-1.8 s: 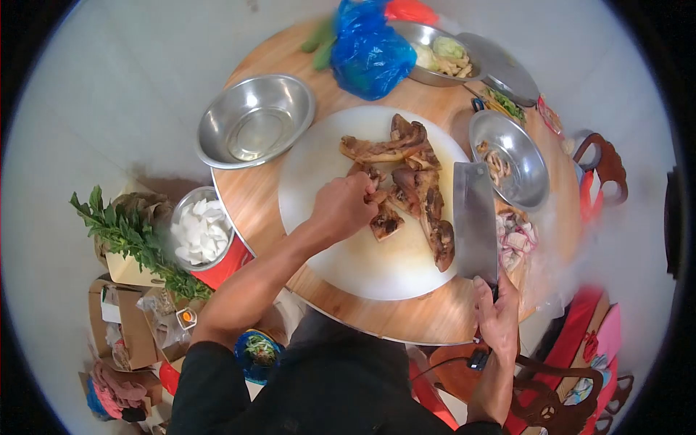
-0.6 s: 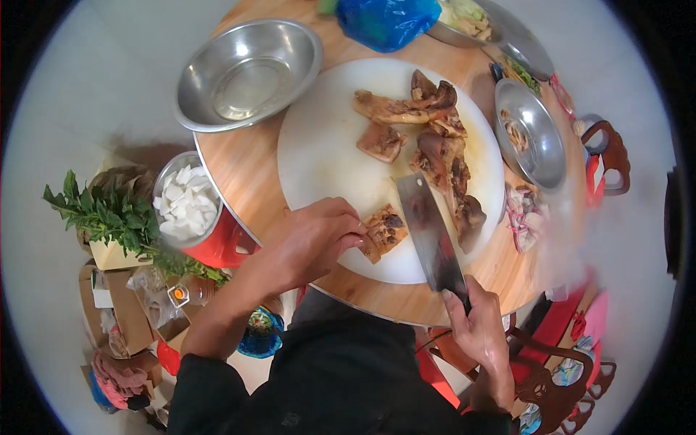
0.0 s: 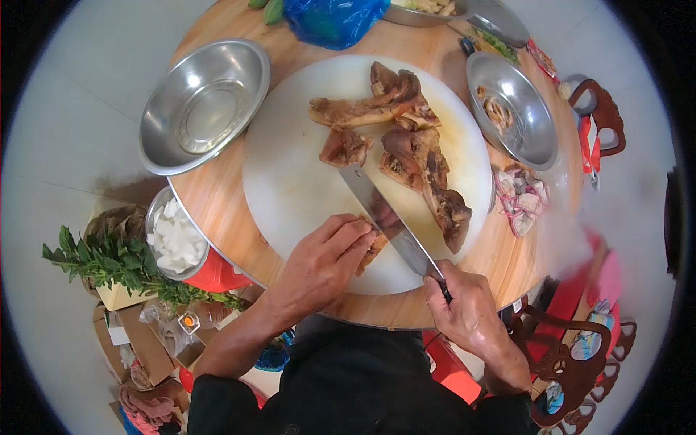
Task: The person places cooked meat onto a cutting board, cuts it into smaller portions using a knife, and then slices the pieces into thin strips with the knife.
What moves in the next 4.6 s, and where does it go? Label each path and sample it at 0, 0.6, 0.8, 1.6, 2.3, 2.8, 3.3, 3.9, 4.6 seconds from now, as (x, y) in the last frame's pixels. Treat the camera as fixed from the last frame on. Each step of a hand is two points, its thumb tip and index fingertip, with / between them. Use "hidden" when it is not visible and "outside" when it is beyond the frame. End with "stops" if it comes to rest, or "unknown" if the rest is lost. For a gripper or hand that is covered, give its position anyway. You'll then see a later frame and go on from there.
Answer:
steel cleaver: (390, 223) (380, 226) (371, 231) (369, 231) (368, 229) (407, 240) (374, 226) (386, 245) (380, 237)
right hand: (429, 283)/(433, 275) (425, 279)/(425, 264) (425, 289)/(426, 268) (424, 298)/(429, 282) (425, 302)/(429, 284) (448, 314)/(455, 302) (422, 289)/(430, 277) (431, 305)/(439, 293) (428, 299)/(432, 275)

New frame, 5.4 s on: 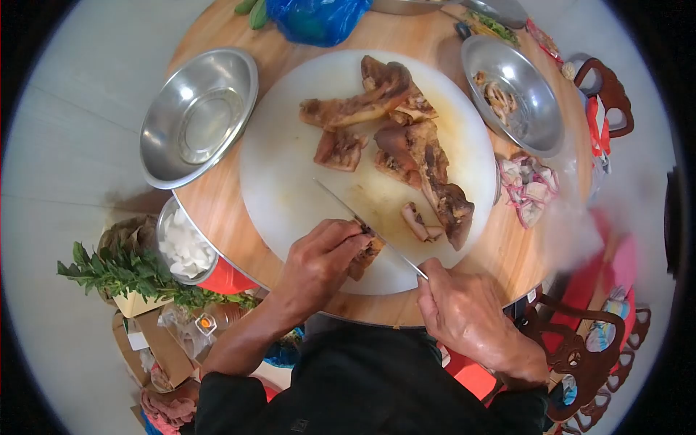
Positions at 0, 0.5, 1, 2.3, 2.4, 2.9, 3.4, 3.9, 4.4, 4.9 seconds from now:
steel cleaver: (371, 229) (379, 242) (370, 230) (364, 237) (371, 241) (333, 213) (346, 227) (389, 232) (368, 237) (358, 232)
right hand: (421, 295)/(429, 279) (428, 302)/(439, 288) (420, 287)/(422, 266) (419, 291)/(427, 281) (424, 297)/(433, 286) (395, 267)/(396, 241) (411, 295)/(413, 275) (438, 295)/(445, 284) (421, 289)/(427, 281) (417, 289)/(424, 275)

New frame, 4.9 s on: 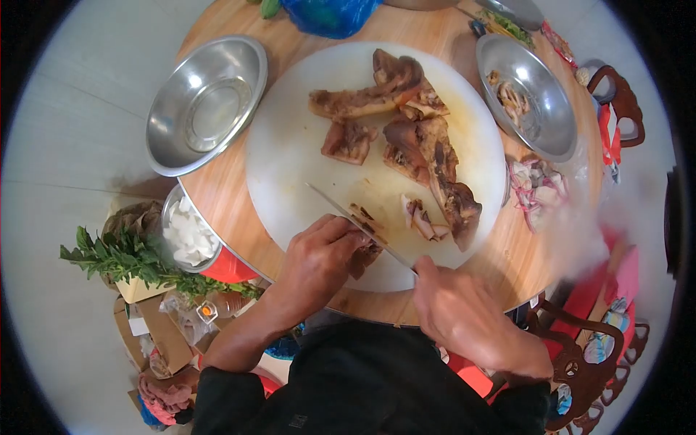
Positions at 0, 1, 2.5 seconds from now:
steel cleaver: (362, 227) (400, 238) (366, 234)
right hand: (420, 289)/(427, 275) (446, 308)/(453, 302) (424, 302)/(424, 276)

